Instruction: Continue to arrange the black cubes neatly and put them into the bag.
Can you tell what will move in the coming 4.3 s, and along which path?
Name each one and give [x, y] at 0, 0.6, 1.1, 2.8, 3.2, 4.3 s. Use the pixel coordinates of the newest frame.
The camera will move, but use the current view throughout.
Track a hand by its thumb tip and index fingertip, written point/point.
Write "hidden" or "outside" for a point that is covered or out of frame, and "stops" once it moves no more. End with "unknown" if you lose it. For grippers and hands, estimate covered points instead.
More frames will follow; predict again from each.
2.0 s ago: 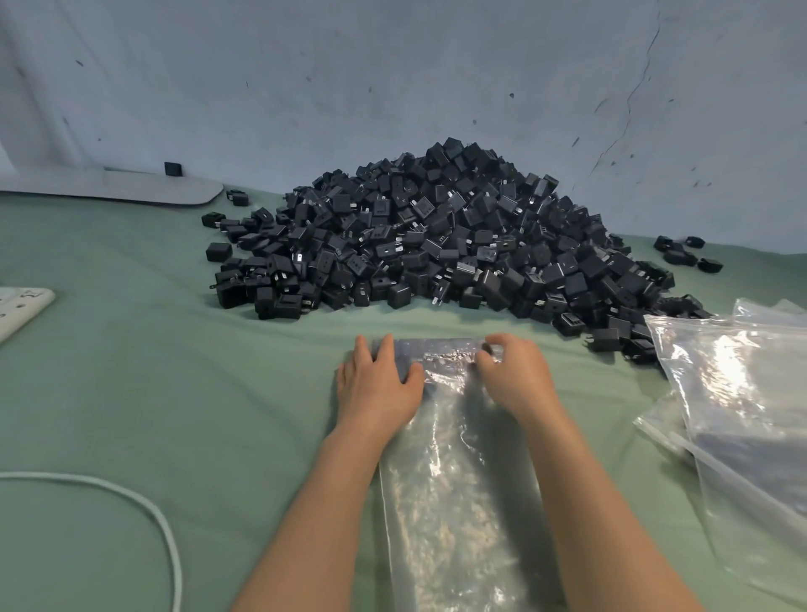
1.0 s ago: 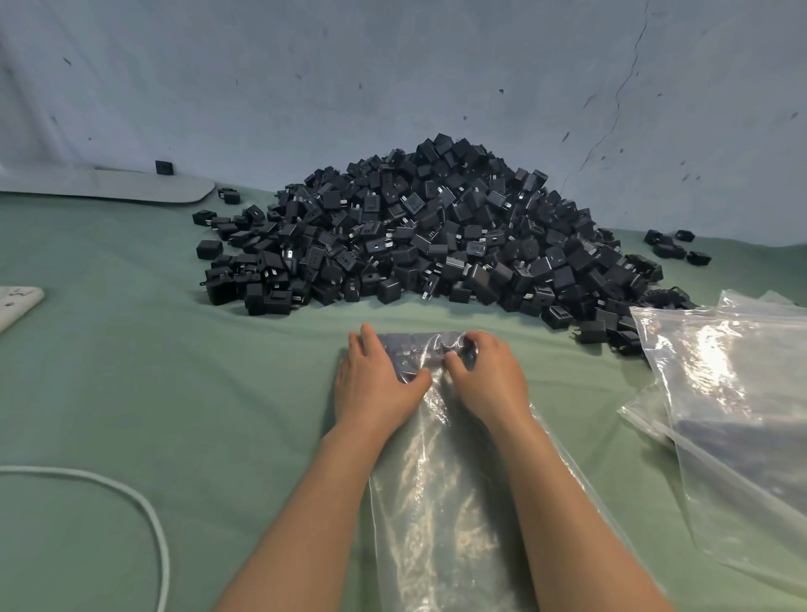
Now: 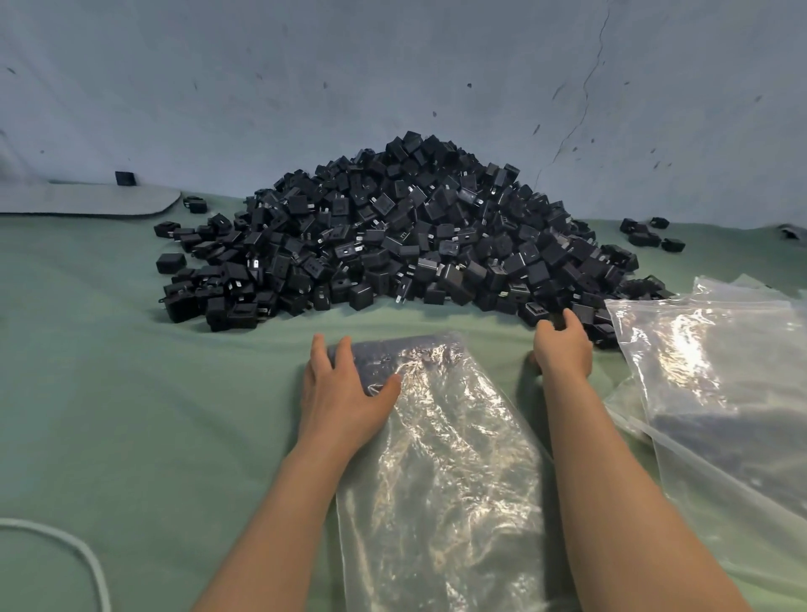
clear plastic zip bag: [441, 477] [444, 483] [446, 487] [472, 494] [458, 493] [455, 498]
black cube charger: [560, 324] [486, 348] [487, 344] hidden [418, 392] hidden
left hand: [397, 372]/[345, 331] [394, 370]/[345, 332] [408, 364]/[371, 320] [512, 543]/[499, 534] [385, 345]/[382, 319] [371, 358]/[367, 337]
right hand: [548, 322]/[567, 310] [492, 342]/[490, 349] [498, 361]/[468, 360] unknown

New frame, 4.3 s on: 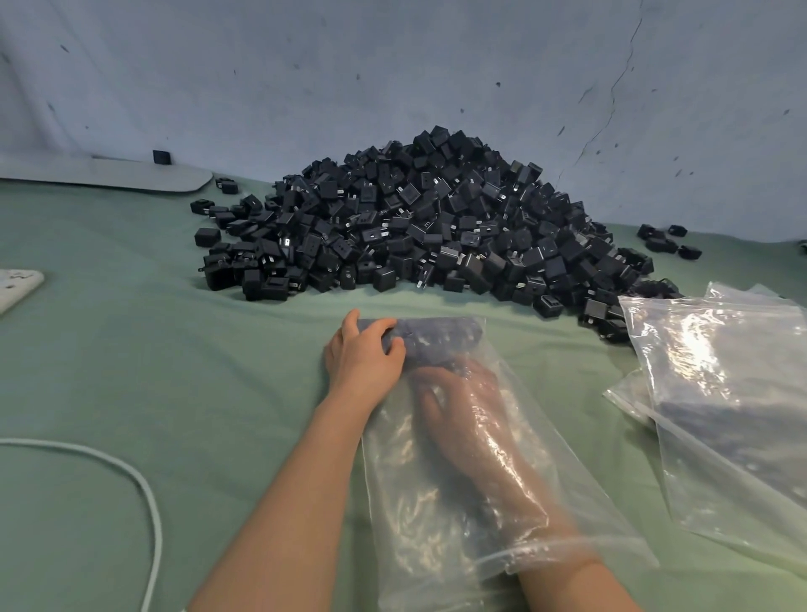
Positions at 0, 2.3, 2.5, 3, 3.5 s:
clear plastic zip bag: [467, 464] [445, 457] [464, 446] [457, 413] [435, 432]
left hand: [395, 333]/[391, 315] [396, 337]/[391, 323] [373, 331]/[371, 324] [351, 322]/[344, 305] [342, 305]/[337, 289]
right hand: [422, 381]/[407, 369] [378, 287]/[359, 274] [370, 287]/[374, 273] [371, 285]/[380, 272] [384, 259]/[365, 262]

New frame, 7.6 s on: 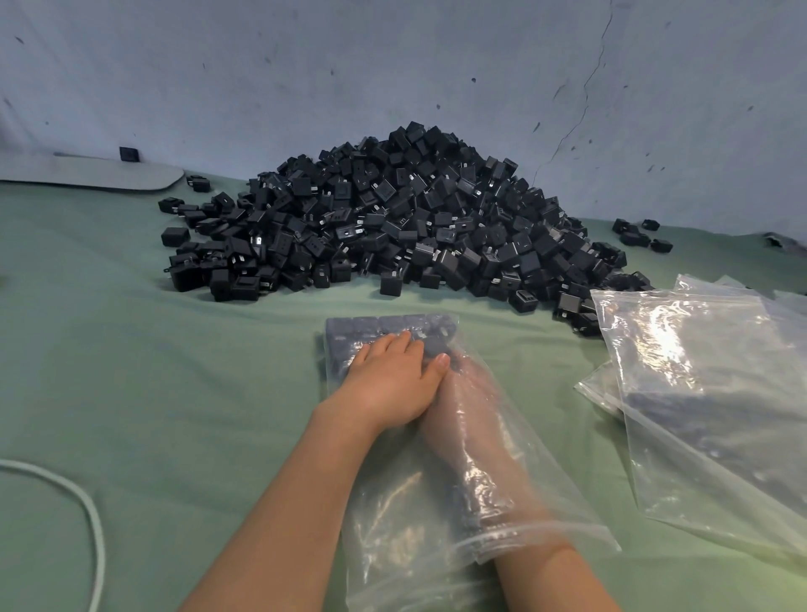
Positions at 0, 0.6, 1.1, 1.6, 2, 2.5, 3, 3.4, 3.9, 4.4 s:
black cube charger: [391, 284] [391, 284] [391, 284] [391, 284] [391, 284] [391, 284] [391, 284] [397, 297] [407, 321] [504, 360]
left hand: [442, 353]/[420, 335] [441, 354]/[437, 339] [456, 363]/[442, 388] [451, 373]/[447, 371] [439, 358]/[432, 327] [441, 360]/[433, 327] [371, 321]/[367, 287] [351, 308]/[351, 276] [395, 283]/[414, 298] [472, 347]/[452, 337]

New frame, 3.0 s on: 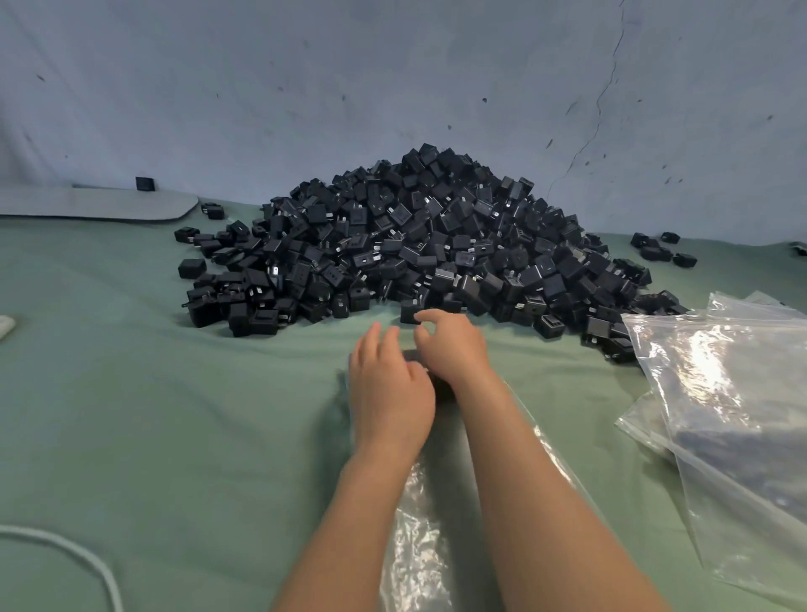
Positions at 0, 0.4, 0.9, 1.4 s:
black cube charger: [411, 310] [420, 328] [436, 361] [548, 409]
left hand: [396, 357]/[389, 320] [374, 344]/[373, 310] [422, 319]/[441, 333] [512, 393]/[488, 380]
right hand: [422, 326]/[415, 312] [391, 315]/[401, 297] [447, 372]/[407, 364] [522, 435]/[511, 395]

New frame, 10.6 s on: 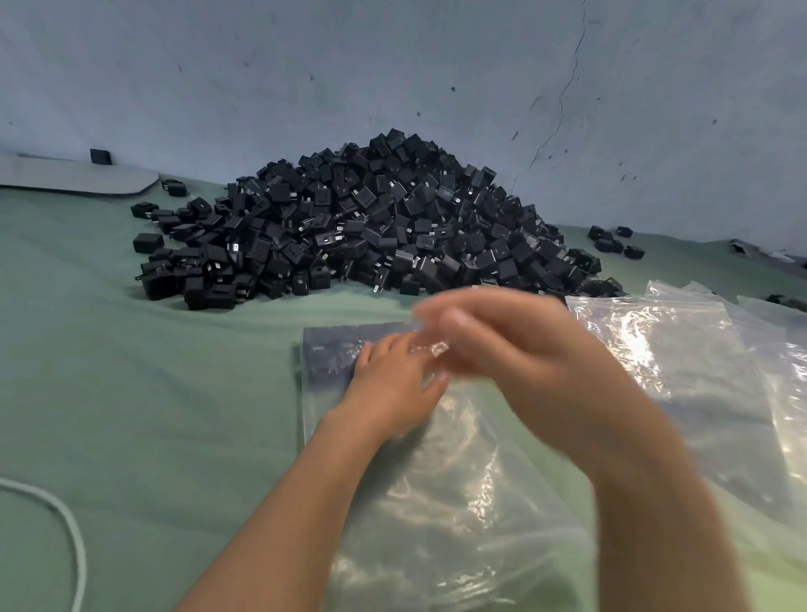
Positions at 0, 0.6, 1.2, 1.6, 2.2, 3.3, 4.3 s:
clear plastic zip bag: [429, 473] [405, 458] [404, 460] [401, 462] [398, 460] [397, 451] [391, 414]
left hand: [444, 374]/[439, 349] [388, 350]/[347, 319] [388, 352]/[340, 317] [348, 359]/[320, 333] [345, 357]/[318, 332] [332, 355]/[311, 317] [382, 307]/[375, 288]
right hand: [418, 343]/[410, 338] [442, 349]/[434, 341] [425, 349]/[430, 322] [436, 355]/[435, 364] [420, 350]/[439, 336] [411, 347]/[439, 336] [401, 270]/[416, 262]

